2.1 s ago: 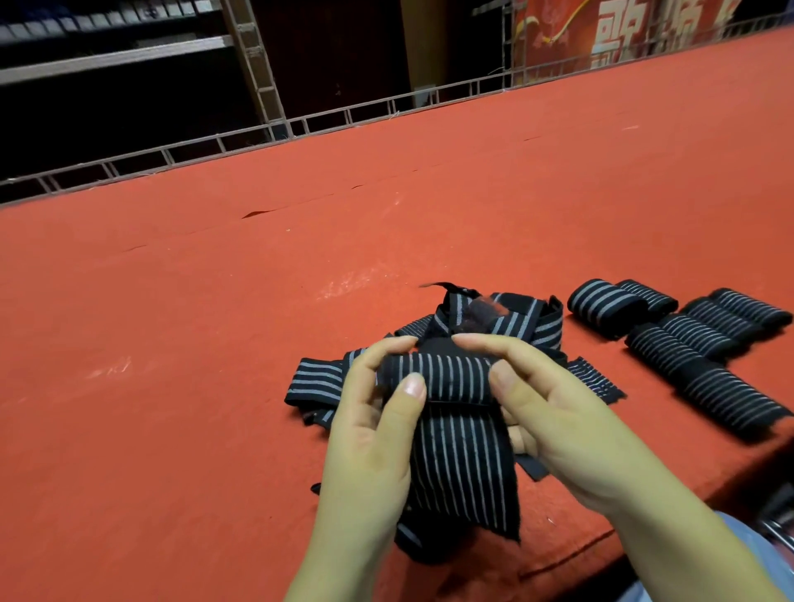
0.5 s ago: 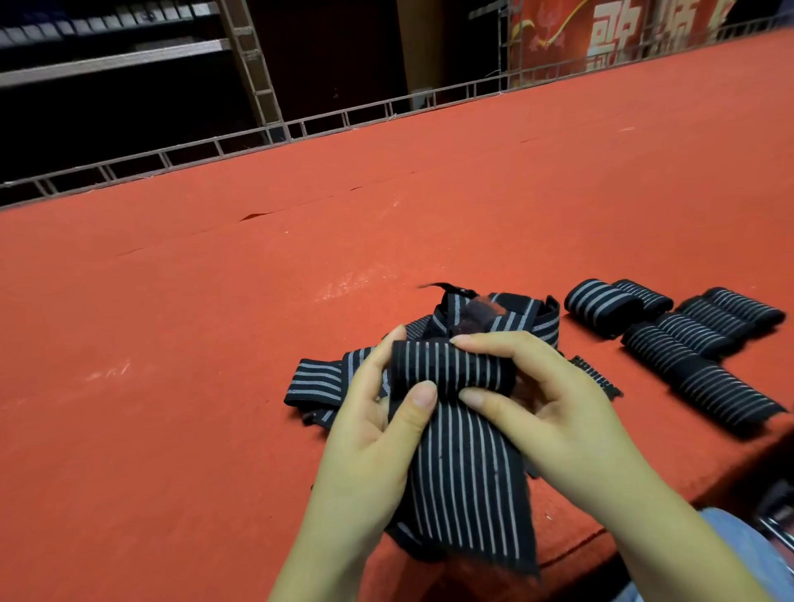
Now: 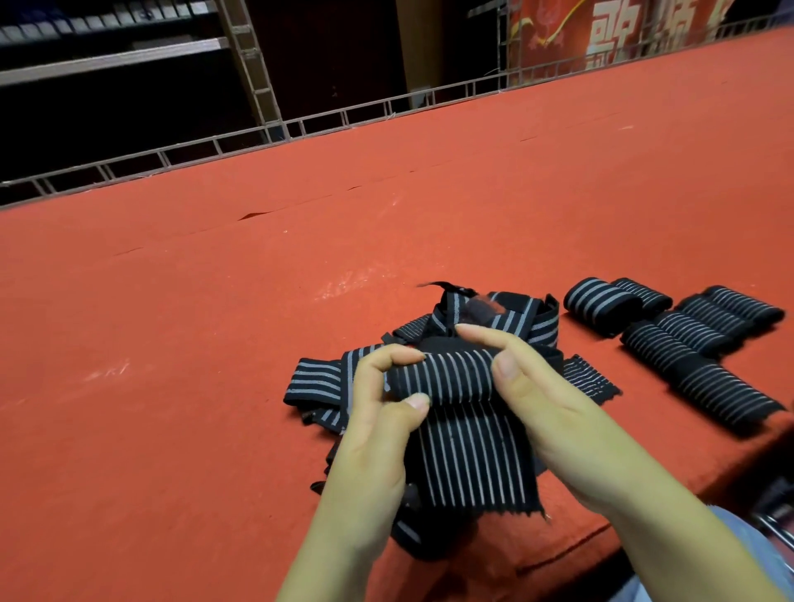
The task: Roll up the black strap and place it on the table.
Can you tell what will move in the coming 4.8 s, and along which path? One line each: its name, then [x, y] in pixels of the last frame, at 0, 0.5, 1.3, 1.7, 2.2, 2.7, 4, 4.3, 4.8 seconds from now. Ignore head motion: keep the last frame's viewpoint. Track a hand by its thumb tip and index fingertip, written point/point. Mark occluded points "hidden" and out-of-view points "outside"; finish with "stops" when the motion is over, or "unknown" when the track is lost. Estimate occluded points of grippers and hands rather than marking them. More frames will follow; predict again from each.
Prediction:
black strap with thin white stripes: [454, 398] [452, 400] [472, 362] [458, 391] [471, 438] [640, 357] [664, 282] stops

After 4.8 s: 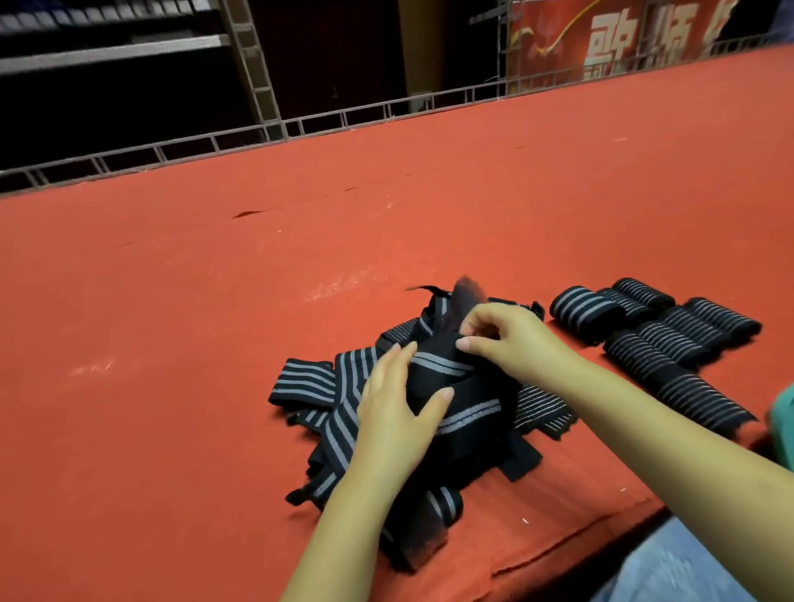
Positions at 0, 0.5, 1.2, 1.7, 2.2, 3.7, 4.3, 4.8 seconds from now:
black strap with double gray stripe: [444, 365] [450, 325] [435, 374] [408, 310] [347, 257] [427, 310] [446, 326] [429, 365]
black strap with double gray stripe: [471, 420] [471, 420] [471, 420] [479, 388] [493, 409] [555, 417] [555, 417] hidden
left hand: [448, 385]/[416, 337] [481, 387]/[476, 367] [415, 351]/[417, 350] [376, 257]/[377, 261] [320, 94]/[322, 101] [370, 258]/[420, 294] [434, 311]/[437, 279] [398, 255]/[407, 262]
right hand: [457, 343]/[465, 339] [451, 282]/[464, 285] [459, 325]/[466, 331] [481, 353]/[488, 331] [474, 359]/[482, 335] [435, 279]/[431, 274] [458, 234]/[450, 231] [399, 310]/[405, 262]

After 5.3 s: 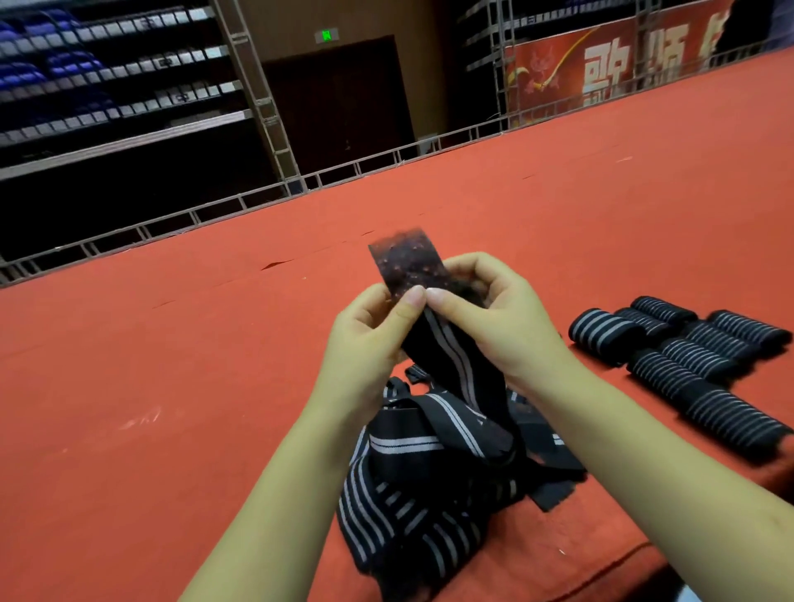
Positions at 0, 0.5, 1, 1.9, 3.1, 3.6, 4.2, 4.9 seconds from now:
black strap with double gray stripe: [453, 354] [396, 227] [298, 247] [372, 481] [377, 503] [349, 452] [360, 501] [362, 448]
black strap with double gray stripe: hidden hidden hidden [450, 433] [363, 365] [402, 355] [368, 380] [451, 385]
left hand: [423, 292]/[428, 286] [323, 81]/[326, 102] [250, 12]/[265, 37] [359, 424]/[370, 423] [346, 298]/[352, 297] [313, 274]/[316, 270] [297, 239]/[300, 237] [324, 279]/[329, 261]
right hand: [421, 292]/[428, 273] [451, 341]/[453, 341] [334, 330]/[334, 334] [443, 396]/[443, 377] [405, 361]/[415, 343] [520, 376]/[518, 363] [476, 440]/[472, 421] [513, 411]/[507, 402]

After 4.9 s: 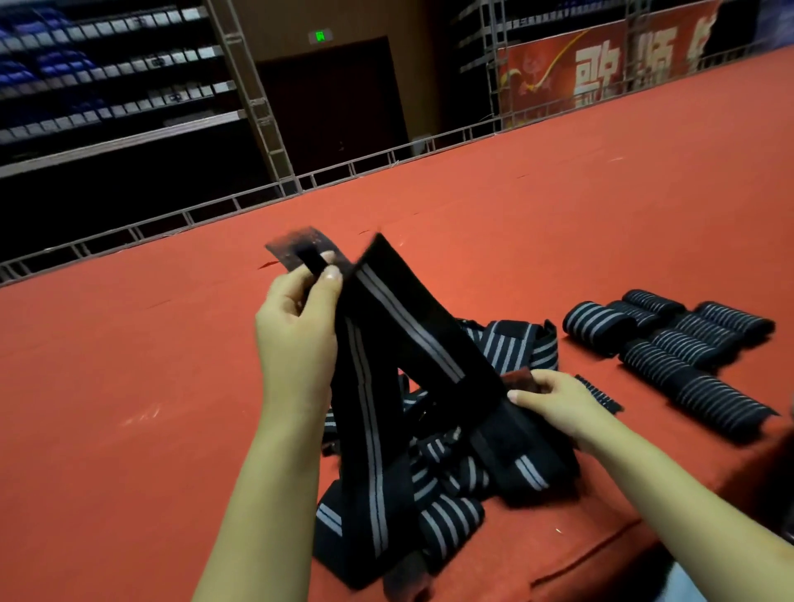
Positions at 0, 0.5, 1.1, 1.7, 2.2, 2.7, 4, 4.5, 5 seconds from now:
black strap with double gray stripe: [368, 428] [381, 434] [384, 508] [383, 501] [381, 487] [387, 507] [416, 499] [419, 512] [420, 501]
black strap with double gray stripe: [453, 366] [503, 385] [472, 430] [467, 401] [495, 438] [433, 446] [461, 445] stops
left hand: [330, 267]/[335, 250] [382, 298]/[381, 275] [443, 358]/[444, 349] [396, 362]/[414, 360] [392, 347]/[396, 347] [413, 363]/[440, 356] [411, 365]/[420, 352] [416, 363]/[432, 343] [414, 356]/[435, 354]
right hand: [510, 399]/[504, 390] [496, 317]/[515, 321] [433, 351]/[454, 353] [476, 323]/[495, 335] [459, 323]/[473, 332] [443, 304]/[422, 323] [435, 347]/[437, 345] [439, 342]/[441, 346] [437, 348]/[440, 349]

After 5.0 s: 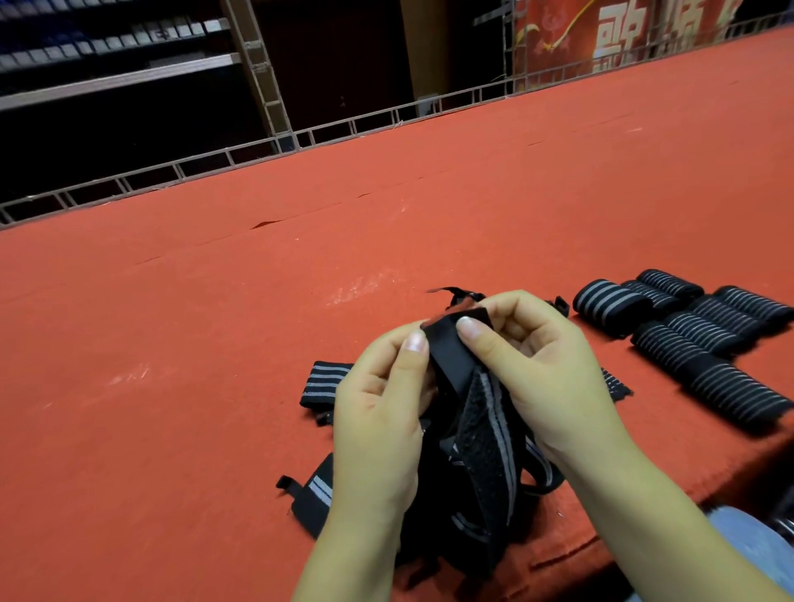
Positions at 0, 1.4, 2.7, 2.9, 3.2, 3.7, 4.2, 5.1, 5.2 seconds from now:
black strap with double gray stripe: [432, 496] [427, 519] [408, 538] [440, 526] [398, 495] [392, 371] [384, 347] [420, 300] [421, 294]
black strap with double gray stripe: [481, 434] [472, 432] [466, 402] [478, 380] [430, 352] [429, 265] [414, 238] [434, 272] [435, 267]
left hand: [431, 332]/[455, 331] [431, 332]/[443, 347] [468, 349]/[431, 291] [462, 368]/[488, 319] [404, 314]/[439, 284] [416, 205]/[379, 133] [373, 251]/[369, 214] [405, 318]/[398, 322] [403, 314]/[385, 316]
right hand: [457, 324]/[462, 326] [453, 323]/[464, 328] [431, 267]/[420, 230] [456, 238]/[438, 223] [448, 321]/[440, 237] [428, 188]/[411, 175] [427, 147]/[414, 121] [460, 131]/[448, 102] [461, 120]/[449, 90]

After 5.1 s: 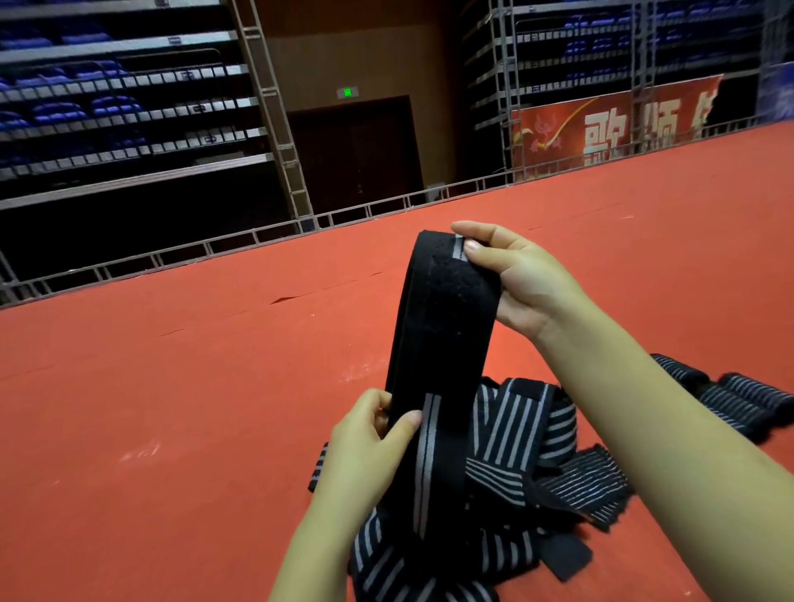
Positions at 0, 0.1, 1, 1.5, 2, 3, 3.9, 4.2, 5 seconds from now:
black strap with double gray stripe: [428, 391] [429, 386] [456, 428] [434, 492] [442, 555] [473, 559] [457, 527] [471, 518] [448, 504]
black strap with double gray stripe: [440, 366] [441, 361] [465, 415] [433, 473] [445, 540] [476, 552] [459, 521] [473, 504] [448, 491]
left hand: [414, 407]/[408, 410] [412, 403]/[396, 405] [441, 440]/[448, 433] [406, 429]/[409, 399] [427, 429]/[427, 430] [432, 481]/[443, 436] [450, 483]/[426, 427] [469, 503]/[442, 421] [428, 464]/[421, 422]
right hand: [459, 249]/[449, 230] [460, 242]/[449, 223] [460, 289]/[445, 283] [446, 477]/[435, 478] [441, 474]/[439, 432] [471, 489]/[460, 453] [448, 477]/[453, 423] [463, 462]/[489, 418] [451, 473]/[433, 442]

